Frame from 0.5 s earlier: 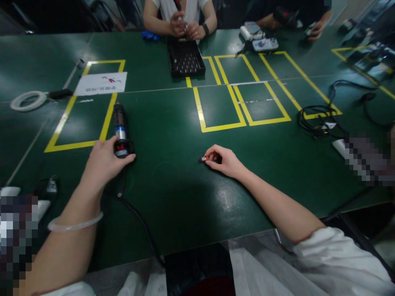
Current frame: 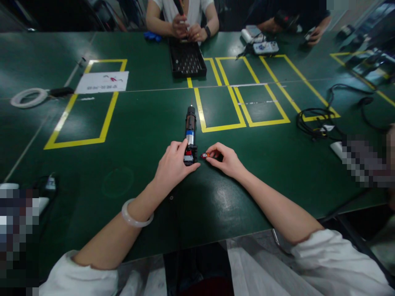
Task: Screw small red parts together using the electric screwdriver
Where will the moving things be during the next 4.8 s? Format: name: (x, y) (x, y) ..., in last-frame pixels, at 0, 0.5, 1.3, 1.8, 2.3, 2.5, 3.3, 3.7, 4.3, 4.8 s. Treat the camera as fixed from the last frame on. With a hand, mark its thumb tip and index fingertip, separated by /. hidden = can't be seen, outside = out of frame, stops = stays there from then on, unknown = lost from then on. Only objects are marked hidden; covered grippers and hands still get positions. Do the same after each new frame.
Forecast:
black electric screwdriver with blue band: (190, 134) (197, 134) (190, 133) (135, 125) (97, 119) (97, 119) (101, 118) stops
small red part assembly: (206, 155) (204, 155) (190, 155) (137, 145) (99, 138) (101, 137) (204, 163) (205, 157) stops
left hand: (197, 164)/(189, 141) (204, 165)/(197, 141) (193, 157)/(186, 136) (146, 144)/(130, 131) (111, 138)/(90, 129) (111, 138)/(95, 136) (206, 157)/(209, 146) (203, 154)/(204, 157) (205, 162)/(205, 155) (206, 160)/(204, 157)

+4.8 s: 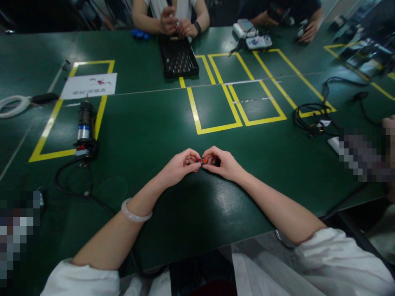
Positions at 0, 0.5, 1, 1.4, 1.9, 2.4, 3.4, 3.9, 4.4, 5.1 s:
black electric screwdriver with blue band: (85, 128) (85, 128) (85, 128) (85, 128) (85, 128) (85, 128) (130, 133) (152, 135) (198, 141) (196, 139)

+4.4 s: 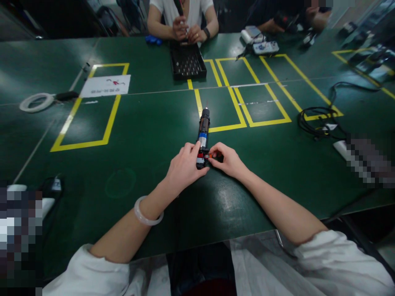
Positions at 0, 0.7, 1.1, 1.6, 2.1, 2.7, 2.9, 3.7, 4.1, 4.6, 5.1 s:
black electric screwdriver with blue band: (203, 136) (201, 134) (188, 131) (117, 123) (97, 123) stops
small red part assembly: (208, 156) (202, 157) (184, 154) (118, 142) (104, 139) (204, 156) stops
left hand: (206, 167)/(201, 144) (205, 159)/(199, 138) (189, 155)/(186, 135) (128, 138)/(113, 127) (115, 138)/(103, 134) (205, 155)/(208, 144) (205, 158)/(209, 147) (206, 162)/(206, 159) (206, 163)/(203, 159) (206, 166)/(203, 159) (206, 163)/(203, 158)
right hand: (210, 159)/(211, 156) (210, 161)/(204, 159) (210, 161)/(205, 157) (210, 161)/(204, 158) (209, 161)/(204, 159) (207, 166)/(203, 154) (205, 165)/(204, 161) (206, 163)/(206, 160) (206, 162)/(206, 158) (207, 161)/(207, 160) (206, 162)/(208, 156)

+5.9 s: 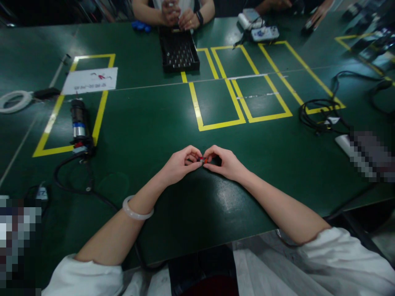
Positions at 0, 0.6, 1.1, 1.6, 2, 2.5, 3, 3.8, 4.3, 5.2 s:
black electric screwdriver with blue band: (79, 125) (79, 125) (79, 125) (120, 127) (170, 129) (202, 134) (203, 134) (199, 132) (138, 125) (76, 125)
small red part assembly: (203, 160) (204, 158) (204, 159) (203, 159) (205, 156) (206, 155) (204, 154) (196, 155) (138, 148) (82, 135)
left hand: (203, 165)/(201, 159) (197, 158)/(196, 155) (97, 149)/(75, 139) unknown
right hand: (205, 165)/(205, 160) (206, 163)/(205, 159) (207, 163)/(205, 159) (206, 162)/(204, 159) (208, 160)/(206, 156) (210, 158)/(207, 155) (208, 159)/(203, 157) stops

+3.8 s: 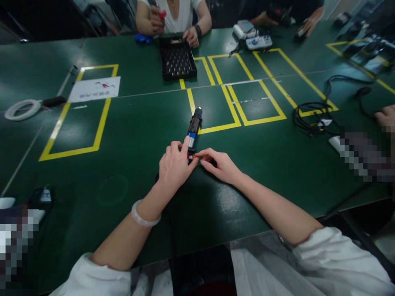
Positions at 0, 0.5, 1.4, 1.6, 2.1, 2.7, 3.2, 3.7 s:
black electric screwdriver with blue band: (192, 135) (137, 130) (81, 130) stops
small red part assembly: (192, 157) (138, 151) (86, 140) (160, 141) (198, 160) stops
left hand: (196, 158)/(189, 138) (147, 148)/(132, 136) (100, 140)/(94, 139) (159, 142)/(161, 139) (197, 155)/(202, 145) (200, 160)/(199, 158) (201, 162)/(199, 158) (200, 167)/(197, 159)

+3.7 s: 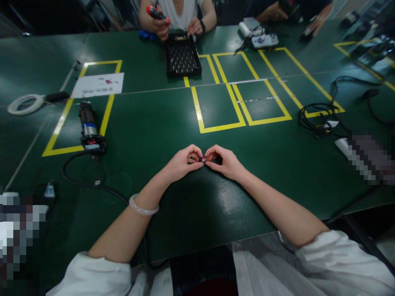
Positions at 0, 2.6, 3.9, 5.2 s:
black electric screwdriver with blue band: (90, 127) (127, 128) (201, 135) (89, 128)
small red part assembly: (204, 159) (205, 156) (205, 156) (94, 148)
left hand: (205, 166)/(202, 158) (145, 151)/(131, 142) (205, 165)/(196, 141) (106, 145)/(88, 135)
right hand: (207, 163)/(206, 159) (207, 159)/(206, 155) (213, 156)/(206, 156) (212, 160)/(203, 162)

